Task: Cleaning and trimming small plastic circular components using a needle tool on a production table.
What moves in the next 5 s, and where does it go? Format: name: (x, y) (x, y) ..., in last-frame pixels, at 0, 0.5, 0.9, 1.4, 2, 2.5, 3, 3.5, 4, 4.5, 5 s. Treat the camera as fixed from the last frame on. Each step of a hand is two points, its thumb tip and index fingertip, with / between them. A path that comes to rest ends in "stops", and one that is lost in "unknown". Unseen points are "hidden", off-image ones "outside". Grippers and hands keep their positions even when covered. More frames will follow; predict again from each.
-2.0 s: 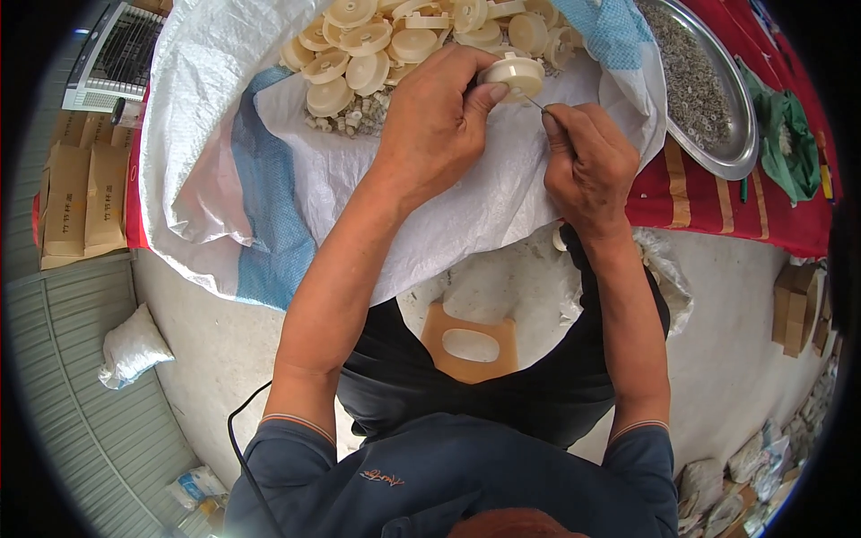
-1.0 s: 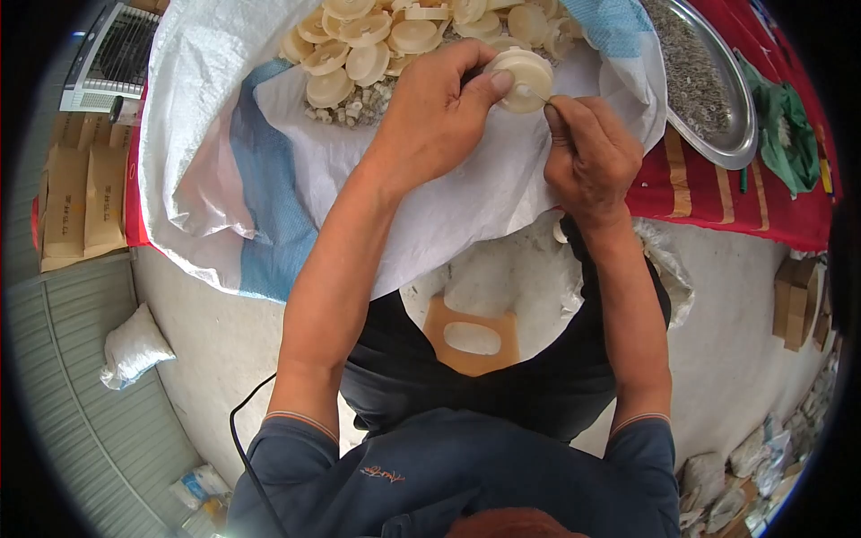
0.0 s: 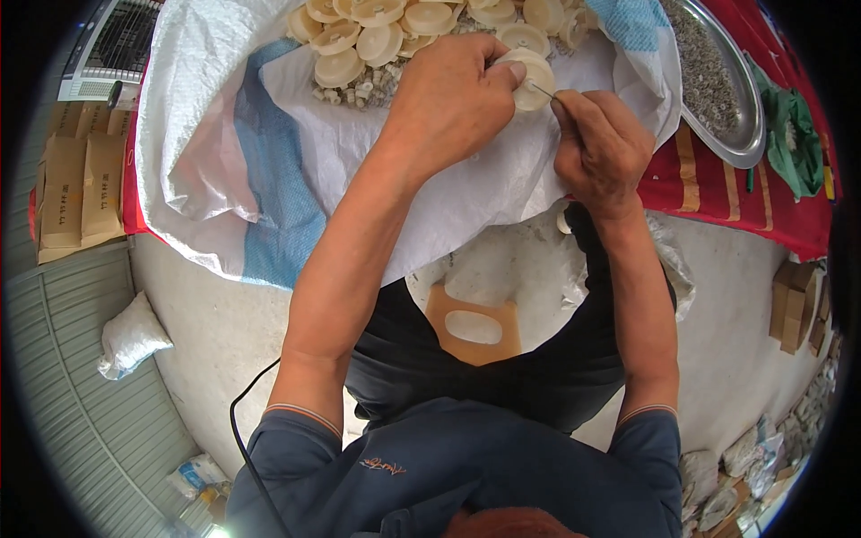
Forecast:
thin metal needle tool: (545, 91) (540, 91) (546, 95) (571, 81) hidden hidden (522, 97) (529, 82) (527, 78) (543, 83) (533, 96)
cream plastic disc: (526, 79) (522, 75) (531, 67) (515, 52) (713, 221) hidden hidden hidden hidden hidden hidden
cream plastic disc: hidden hidden hidden hidden hidden hidden hidden hidden (425, 27) (508, 72) (507, 73)
left hand: (517, 67)/(504, 72) (517, 66)/(513, 72) (522, 58)/(524, 62) (500, 43)/(502, 45) (692, 226)/(711, 196) (694, 169)/(714, 153) (501, 105)/(514, 92) (434, 29)/(428, 21) (439, 37)/(407, 7) (498, 81)/(499, 47) (498, 91)/(495, 67)
right hand: (565, 109)/(562, 98) (557, 106)/(555, 97) (554, 102)/(555, 96) (578, 93)/(572, 99) (545, 96)/(539, 81) (535, 83)/(532, 74) (534, 110)/(529, 106) (548, 97)/(540, 98) (545, 94)/(537, 92) (558, 99)/(554, 98) (552, 112)/(551, 112)

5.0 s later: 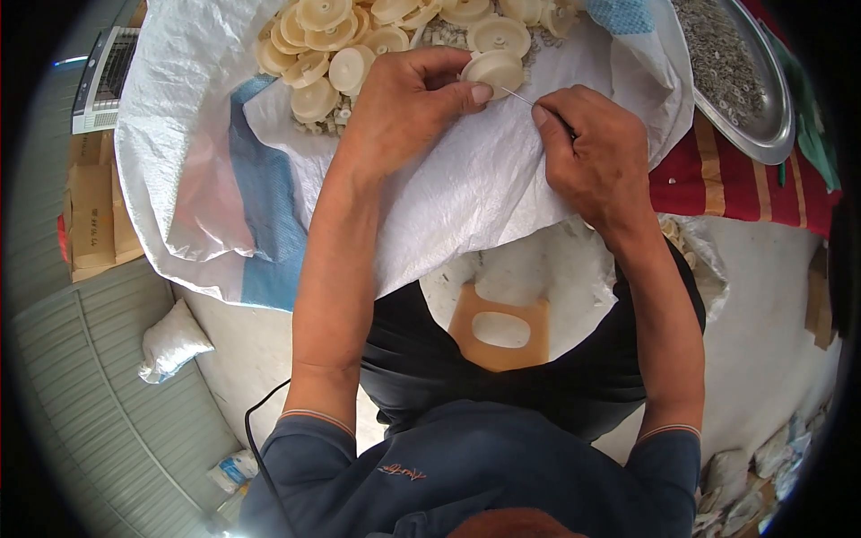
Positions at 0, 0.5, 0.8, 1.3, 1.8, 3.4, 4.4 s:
cream plastic disc: (492, 74) (494, 71) (494, 71) (494, 71) (494, 73) (501, 72) (732, 250)
left hand: (483, 96)/(480, 68) (484, 85)/(480, 65) (482, 84)/(480, 67) (483, 84)/(482, 68) (485, 85)/(483, 71) (476, 60)/(496, 66) (709, 251)/(727, 219)
right hand: (543, 114)/(543, 114) (545, 110)/(546, 109) (544, 107)/(544, 109) (542, 109)/(543, 108) (539, 109)/(540, 108) (535, 110)/(539, 105) (519, 80)/(519, 82)

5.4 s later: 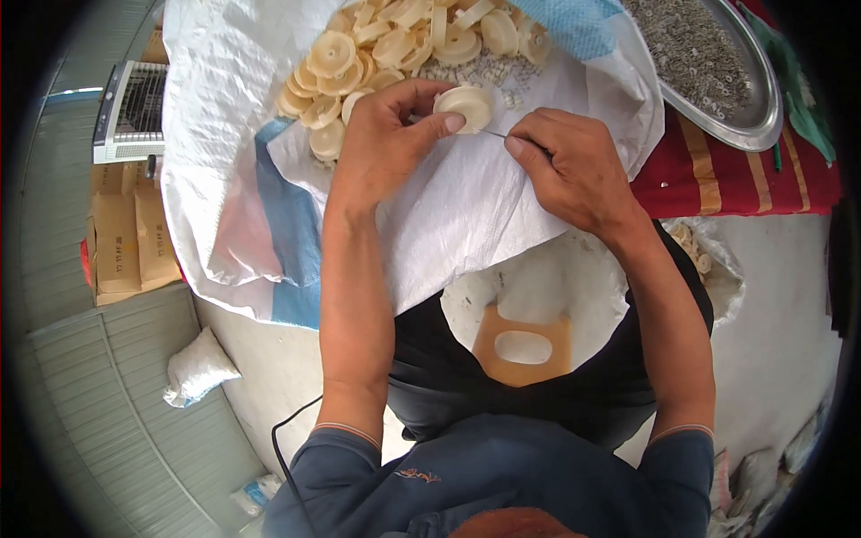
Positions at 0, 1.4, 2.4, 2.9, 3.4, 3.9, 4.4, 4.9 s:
thin metal needle tool: (496, 134) (497, 123) (505, 112) (510, 111) (516, 112) (514, 111) (514, 114) (523, 107)
cream plastic disc: (463, 109) (470, 106) (485, 100) (488, 100) (482, 90) (482, 88) (481, 89) (487, 83)
left hand: (456, 122)/(452, 96) (460, 116)/(455, 90) (474, 111)/(471, 84) (475, 104)/(473, 80) (468, 99)/(464, 74) (471, 105)/(464, 76) stops
right hand: (515, 141)/(521, 142) (517, 135)/(522, 136) (516, 132)/(525, 133) (518, 125)/(523, 125) (526, 125)/(532, 126) (526, 125)/(532, 126) (525, 126)/(531, 128) (527, 118)/(531, 122)

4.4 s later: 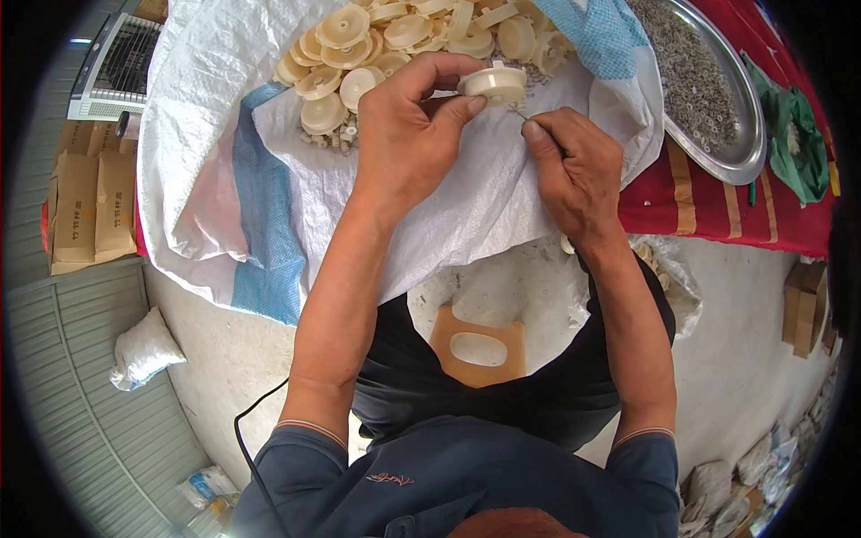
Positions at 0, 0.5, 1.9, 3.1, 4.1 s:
thin metal needle tool: (521, 114) (530, 109) hidden hidden (499, 95)
cream plastic disc: (494, 85) (504, 80) (549, 70) hidden hidden
left hand: (479, 101)/(476, 69) (487, 98)/(486, 66) (515, 77)/(500, 17) (388, 49)/(373, 18) (446, 111)/(434, 71)
right hand: (530, 128)/(534, 131) (534, 121)/(535, 125) (505, 125)/(504, 127) (530, 103)/(530, 111) (515, 111)/(519, 120)

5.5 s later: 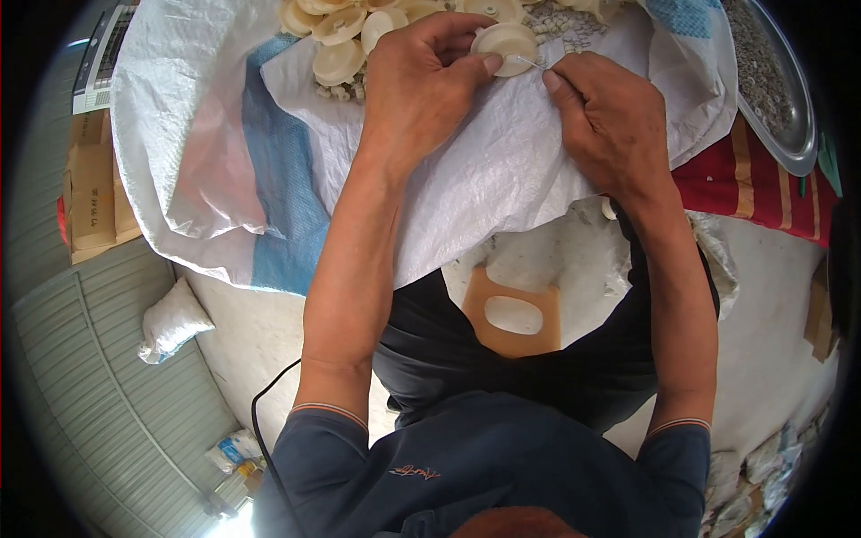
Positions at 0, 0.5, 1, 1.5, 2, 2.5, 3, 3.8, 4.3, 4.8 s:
thin metal needle tool: (535, 66) (546, 68) (534, 62) (534, 64) (535, 67) (536, 66) (542, 72) (546, 65) (555, 58) (567, 54)
cream plastic disc: (504, 48) (510, 51) (510, 48) (503, 43) (506, 46) (510, 45) (522, 44) (513, 41) (522, 35) (540, 34)
left hand: (493, 62)/(485, 30) (496, 67)/(496, 33) (494, 52)/(495, 21) (491, 56)/(491, 22) (492, 57)/(490, 25) (502, 60)/(495, 24) (505, 49)/(502, 22) (498, 56)/(495, 27) (516, 57)/(495, 25) (531, 50)/(515, 23)
right hand: (550, 81)/(563, 85) (553, 84)/(563, 88) (546, 78)/(553, 73) (549, 81)/(559, 84) (552, 84)/(562, 88) (551, 82)/(563, 88) (550, 85)/(562, 90) (555, 82)/(568, 87) (563, 72)/(576, 83) (568, 68)/(581, 80)

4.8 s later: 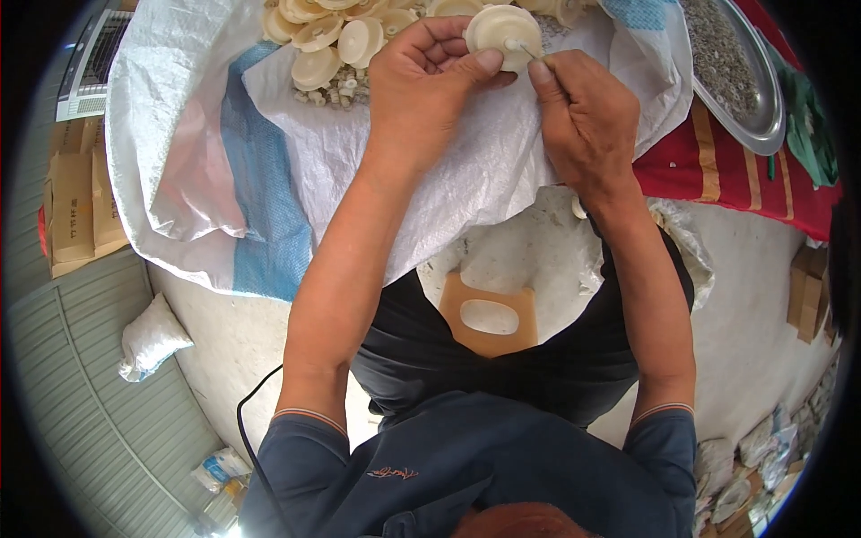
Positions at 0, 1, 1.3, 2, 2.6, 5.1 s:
thin metal needle tool: (530, 55) (528, 60) (529, 65) (539, 80) hidden hidden
cream plastic disc: (504, 38) (508, 40) (508, 42) (496, 35) (606, 65) hidden
left hand: (496, 53)/(482, 28) (488, 50)/(484, 18) (491, 53)/(484, 18) (486, 47)/(475, 14) (593, 76)/(573, 24) (428, 38)/(422, 4)
right hand: (531, 68)/(544, 79) (528, 75)/(538, 77) (528, 79)/(537, 81) (536, 95)/(545, 101) (538, 62)/(534, 64) (527, 64)/(529, 70)

